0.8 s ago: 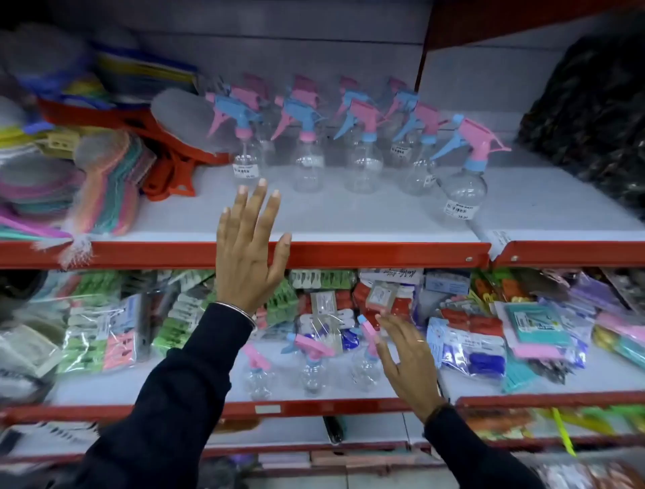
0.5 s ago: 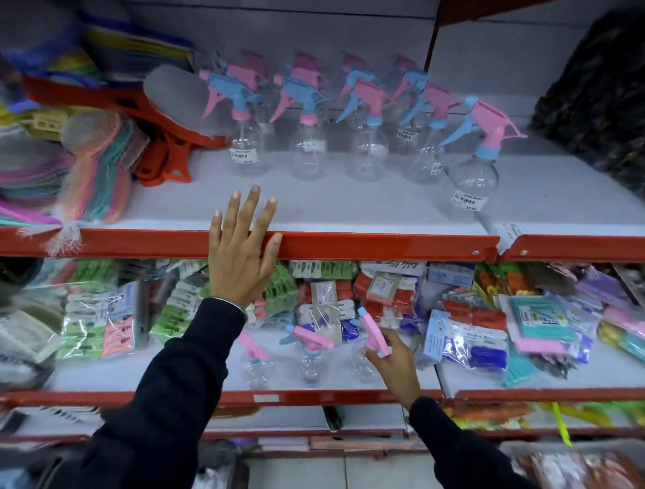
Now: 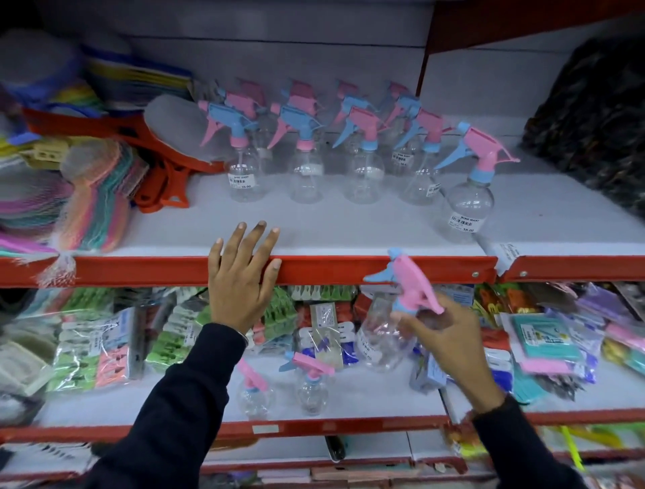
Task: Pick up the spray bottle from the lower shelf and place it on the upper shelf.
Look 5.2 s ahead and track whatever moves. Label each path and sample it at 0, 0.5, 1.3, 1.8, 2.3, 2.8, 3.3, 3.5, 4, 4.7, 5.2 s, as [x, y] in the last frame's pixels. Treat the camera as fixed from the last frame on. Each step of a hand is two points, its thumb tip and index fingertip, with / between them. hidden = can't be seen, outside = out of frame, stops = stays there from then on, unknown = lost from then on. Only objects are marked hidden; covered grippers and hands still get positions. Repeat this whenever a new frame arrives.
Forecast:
clear spray bottle with pink head: [393, 315] [390, 182] [370, 186] stops
clear spray bottle with pink head: [312, 384] [312, 384] [312, 384] [308, 383] [312, 357] [306, 183] [296, 188] stops
clear spray bottle with pink head: [255, 391] [255, 391] [255, 391] [255, 391] [255, 391] [255, 391] [255, 391] [255, 391] [255, 391] [250, 373] [238, 202]
left hand: [273, 255]/[271, 228] [273, 256]/[269, 231] [258, 257]/[254, 228] [220, 259]/[217, 231] [219, 259]/[217, 230] [219, 258]/[219, 232] [219, 258]/[220, 231] [220, 257]/[221, 231] [187, 259]/[183, 232] [178, 263]/[175, 233] [177, 263]/[176, 234]
right hand: [396, 320]/[406, 293] [382, 167]/[399, 163] [384, 199]/[401, 179] [298, 398]/[314, 361] [313, 360]/[316, 344] [305, 173]/[322, 161] [287, 173]/[305, 162] [288, 173]/[313, 153] [280, 270]/[286, 253] [238, 379]/[244, 362] [220, 201]/[241, 182]

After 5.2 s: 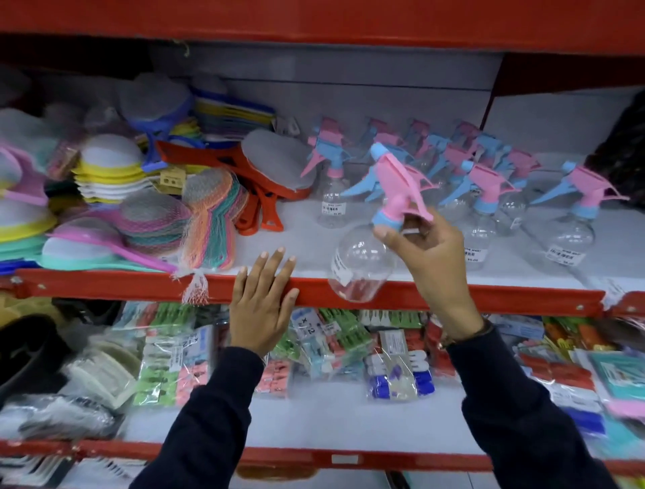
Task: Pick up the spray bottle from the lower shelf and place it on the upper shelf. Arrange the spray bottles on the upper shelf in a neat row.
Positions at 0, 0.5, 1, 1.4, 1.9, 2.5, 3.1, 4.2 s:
clear spray bottle with pink head: [377, 230] [332, 218] stops
clear spray bottle with pink head: [577, 221] [577, 221] [577, 221] [577, 221] [577, 221] [577, 221] [577, 221] [554, 224]
left hand: [293, 283]/[288, 256] [293, 284]/[289, 256] [295, 285]/[292, 258] [322, 246]/[302, 217] [343, 236]/[329, 212] [399, 252]/[378, 217] [475, 258]/[450, 222] [548, 257]/[521, 227]
right hand: [376, 229]/[387, 212] [324, 207]/[337, 200] [336, 207]/[342, 193] [355, 225]/[357, 220] [406, 220]/[400, 210] [439, 219]/[419, 217] [531, 222]/[495, 224] [642, 218]/[579, 237]

